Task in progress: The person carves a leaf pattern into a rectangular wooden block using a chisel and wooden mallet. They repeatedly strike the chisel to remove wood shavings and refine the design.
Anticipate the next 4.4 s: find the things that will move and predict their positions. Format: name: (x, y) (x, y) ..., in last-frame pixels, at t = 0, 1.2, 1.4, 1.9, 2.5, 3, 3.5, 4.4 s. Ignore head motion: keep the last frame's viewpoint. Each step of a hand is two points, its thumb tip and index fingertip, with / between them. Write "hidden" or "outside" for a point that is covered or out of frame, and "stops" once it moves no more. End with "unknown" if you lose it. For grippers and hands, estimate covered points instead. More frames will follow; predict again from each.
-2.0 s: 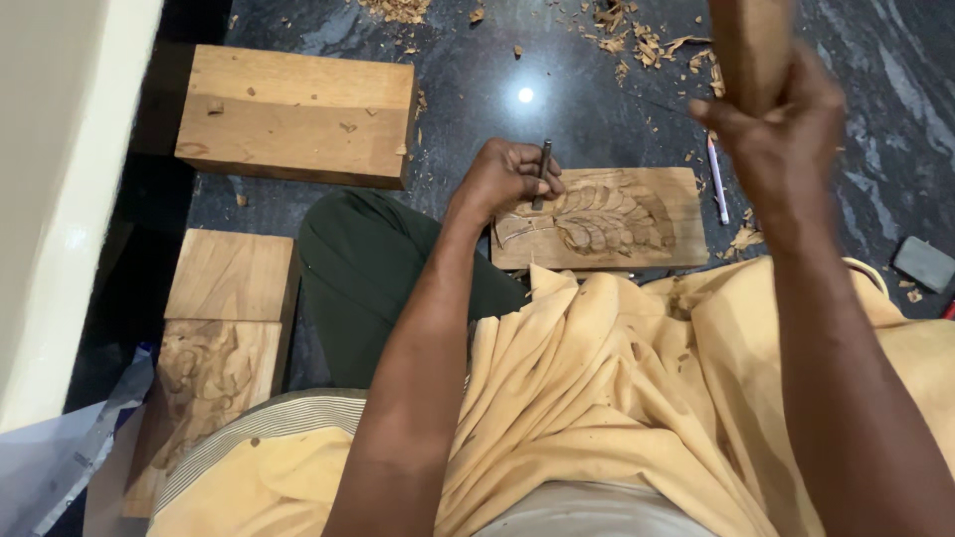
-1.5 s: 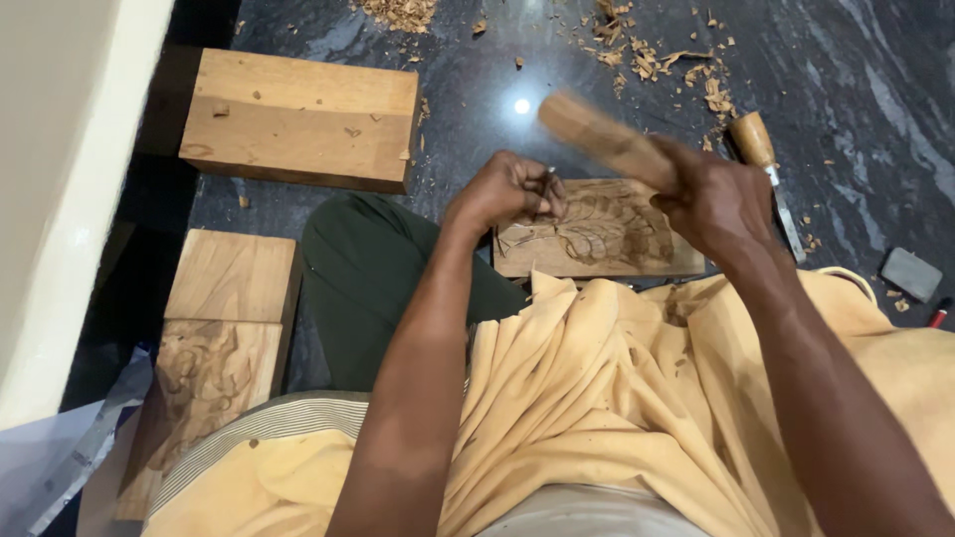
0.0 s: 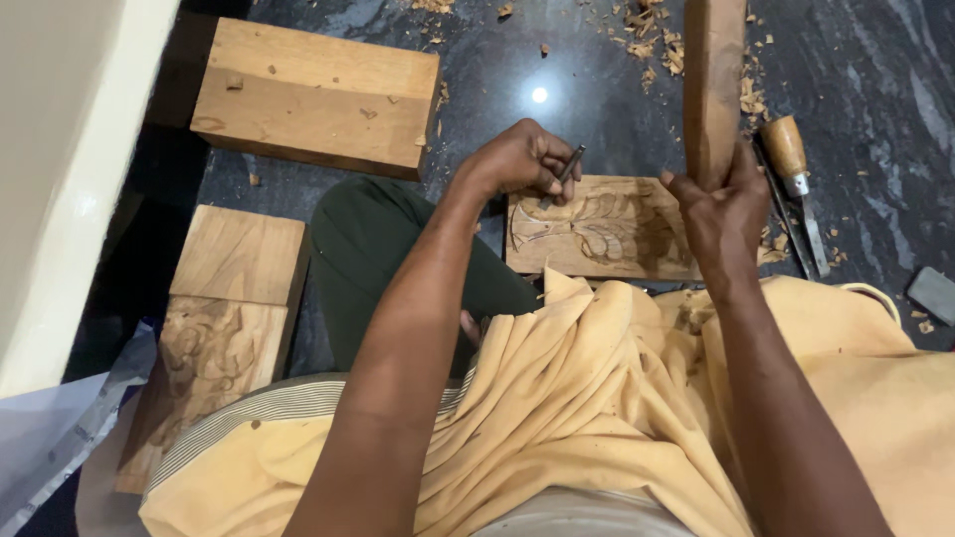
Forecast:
wooden mallet stick: (713, 90) (606, 174) (688, 163) (696, 177) (767, 109) (773, 78) (627, 145) (736, 126)
small thin metal chisel: (567, 170) (549, 152) (546, 148) (562, 163) (564, 164) (568, 166) (564, 167) (548, 157)
left hand: (558, 190)/(577, 178) (547, 203)/(566, 188) (544, 162)/(561, 145) (558, 175)/(574, 166) (553, 179)/(572, 173) (556, 185)/(577, 178) (553, 186)/(568, 180) (542, 163)/(562, 147)
right hand: (663, 189)/(703, 127) (643, 235)/(665, 165) (660, 241)/(689, 200) (664, 245)/(683, 219) (694, 199)/(731, 189) (684, 172)/(723, 150) (656, 215)/(675, 144) (682, 202)/(727, 159)

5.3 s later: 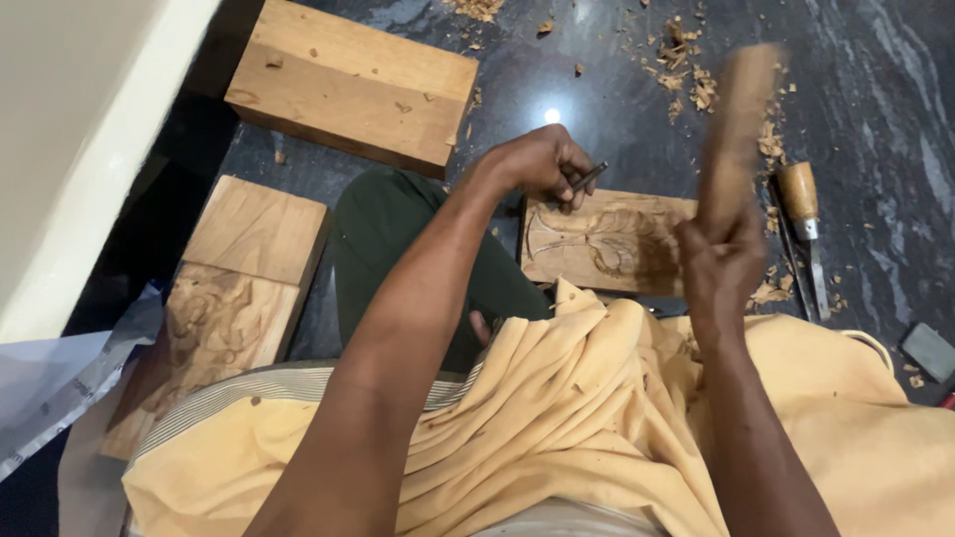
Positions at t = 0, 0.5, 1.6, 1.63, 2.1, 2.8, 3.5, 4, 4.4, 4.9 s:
wooden mallet stick: (734, 146) (683, 159) (731, 175) (729, 175) (722, 169) (637, 179) (731, 123) (683, 176) (741, 176) (743, 108)
small thin metal chisel: (585, 180) (581, 178) (569, 173) (569, 175) (577, 170) (576, 175) (569, 183) (565, 174) (561, 169) (557, 180)
left hand: (569, 196)/(587, 191) (560, 196)/(580, 191) (563, 178)/(587, 170) (565, 180)/(588, 171) (572, 182)/(588, 176) (567, 191)/(584, 182) (557, 197)/(576, 190) (564, 186)/(575, 178) (562, 178)/(573, 168) (555, 193)/(566, 185)
right hand: (676, 223)/(714, 184) (668, 237)/(695, 194) (689, 246)/(726, 197) (688, 247)/(725, 197) (677, 241)/(725, 192) (667, 238)/(694, 182) (669, 218)/(702, 167) (664, 253)/(704, 193) (699, 248)/(743, 199) (699, 197)/(764, 130)

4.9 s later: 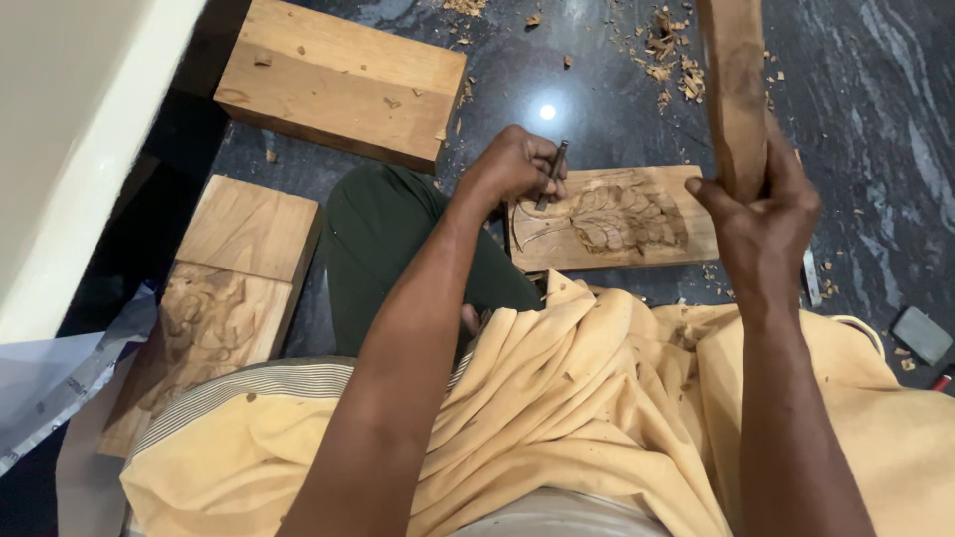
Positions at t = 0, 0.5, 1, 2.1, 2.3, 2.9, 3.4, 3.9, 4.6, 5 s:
wooden mallet stick: (736, 92) (683, 70) (704, 76) (617, 132) (702, 118) (710, 90) (621, 127) (657, 82) (734, 81) (682, 90)
small thin metal chisel: (552, 173) (550, 176) (538, 165) (564, 190) (546, 155) (552, 175) (551, 177) (571, 195) (564, 181) (568, 188)
left hand: (551, 185)/(562, 177) (549, 188)/(559, 174) (546, 169)/(550, 163) (563, 203)/(573, 185) (550, 157)/(551, 148) (560, 179)/(562, 172) (558, 180)/(563, 175) (567, 200)/(575, 202) (569, 186)/(575, 186) (571, 194)/(578, 190)
right hand: (694, 184)/(757, 115) (661, 160)/(696, 87) (681, 157)/(733, 72) (651, 207)/(666, 133) (679, 209)/(725, 145) (678, 171)/(728, 91) (651, 182)/(660, 110) (668, 176)/(702, 100) (692, 143)/(743, 65) (683, 170)/(701, 98)

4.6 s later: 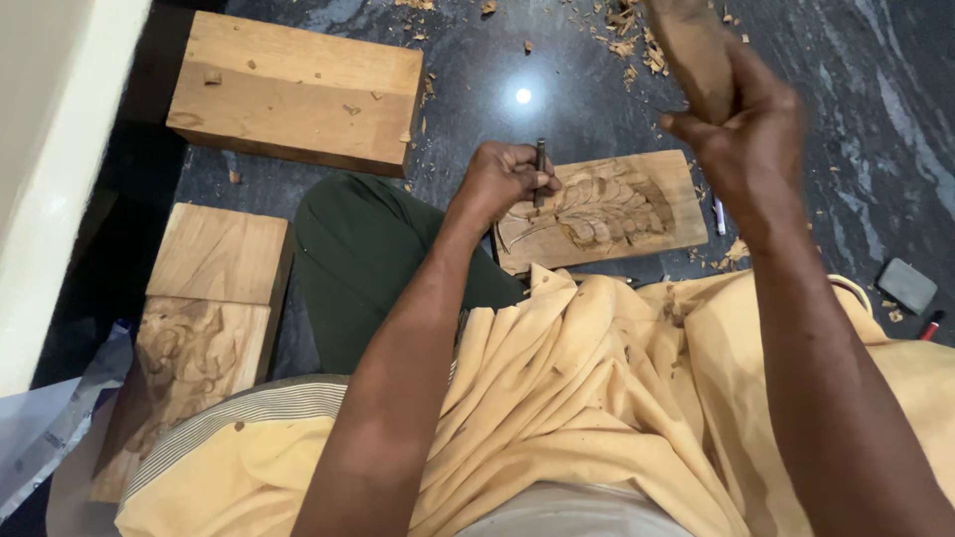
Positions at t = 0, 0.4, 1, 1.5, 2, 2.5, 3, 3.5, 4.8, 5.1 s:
wooden mallet stick: (692, 52) (642, 66) (751, 92) (728, 77) (610, 137) (624, 127) (745, 88) (624, 132) (642, 212) (683, 138)
small thin metal chisel: (539, 170) (544, 177) (547, 169) (563, 176) (558, 179) (562, 188) (555, 182) (572, 181) (487, 160) (506, 165)
wooden block with leaf carving: (600, 210) (600, 210) (600, 210) (600, 210) (600, 210) (600, 210) (600, 210) (600, 210) (599, 178) (587, 184)
left hand: (544, 175)/(550, 173) (547, 181)/(554, 177) (552, 170)/(558, 170) (568, 178)/(574, 180) (566, 184)/(572, 179) (565, 197)/(566, 193) (560, 182)/(565, 179) (573, 194)/(575, 185) (498, 160)/(504, 167) (514, 173)/(513, 184)
right hand: (658, 119)/(699, 35) (653, 146)/(662, 72) (712, 176)/(751, 135) (684, 147)/(735, 78) (683, 168)/(675, 113) (663, 188)/(655, 118) (734, 160)/(790, 68) (678, 183)/(682, 116) (622, 267)/(651, 271) (647, 202)/(679, 212)

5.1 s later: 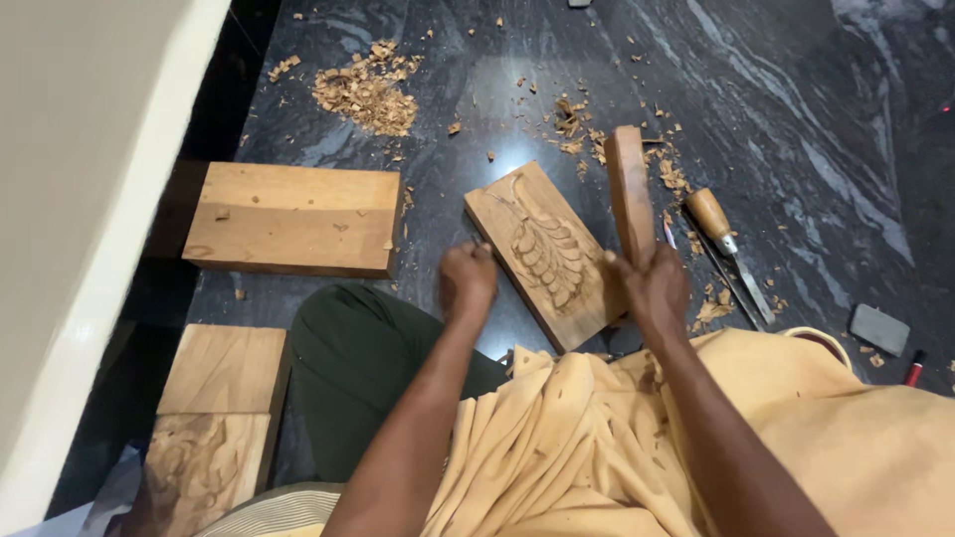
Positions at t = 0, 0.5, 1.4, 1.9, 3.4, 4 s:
wooden mallet stick: (631, 201) (606, 265) (714, 234) (675, 204) (808, 252) (850, 191)
small thin metal chisel: (476, 243) (484, 183) (525, 217) (486, 263) (617, 236) (618, 237)
wooden block with leaf carving: (549, 255) (552, 265) (547, 264) (552, 266) (558, 276) (558, 276)
left hand: (484, 250)/(485, 259) (490, 179)/(499, 192) (529, 216)/(531, 216) (491, 267)/(488, 260) (620, 238)/(626, 238) (620, 241)/(626, 242)
right hand: (610, 262)/(642, 267) (573, 321)/(570, 324) (671, 285)/(678, 285) (641, 255)/(654, 253) (765, 299)/(762, 299) (791, 208)/(834, 186)

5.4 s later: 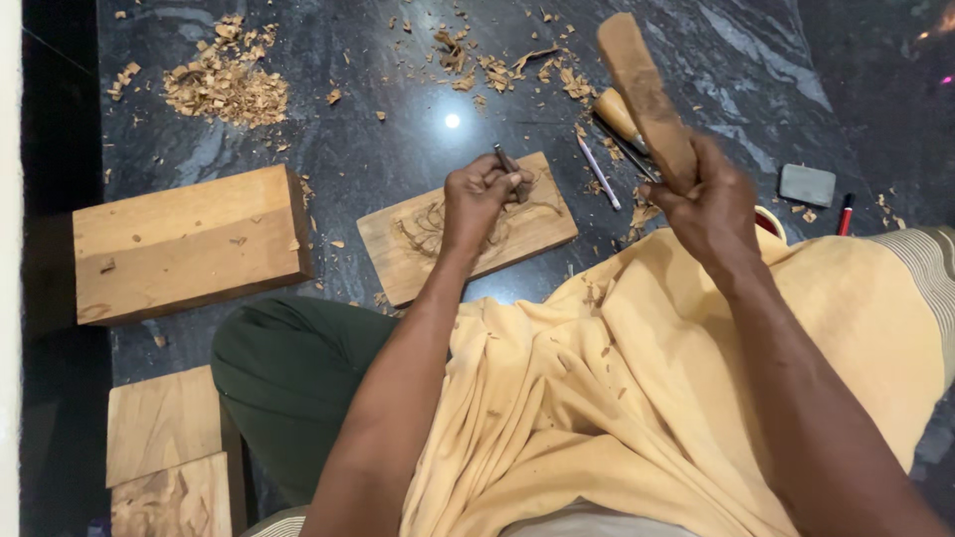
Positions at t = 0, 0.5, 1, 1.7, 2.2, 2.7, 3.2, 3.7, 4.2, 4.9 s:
wooden mallet stick: (649, 101) (639, 97) (638, 90) (563, 105) (604, 73) (655, 107) (640, 101) (580, 115) (607, 122) (650, 104)
small thin metal chisel: (509, 169) (515, 171) (515, 172) (525, 171) (525, 178) (484, 166) (513, 178) (528, 182) (551, 210) (513, 185)
left hand: (516, 175)/(519, 169) (521, 176)/(527, 171) (521, 177)/(527, 172) (529, 183)/(534, 176) (532, 188)/(535, 188) (496, 170)/(498, 163) (522, 183)/(527, 182) (528, 191)/(534, 175) (552, 223)/(556, 218) (520, 190)/(524, 186)
right hand: (644, 191)/(675, 134) (633, 187)/(665, 127) (629, 177)/(663, 120) (618, 166)/(613, 105) (620, 145)/(628, 80) (661, 190)/(689, 131) (643, 187)/(669, 123) (628, 182)/(625, 119) (641, 199)/(648, 132) (645, 192)/(669, 135)

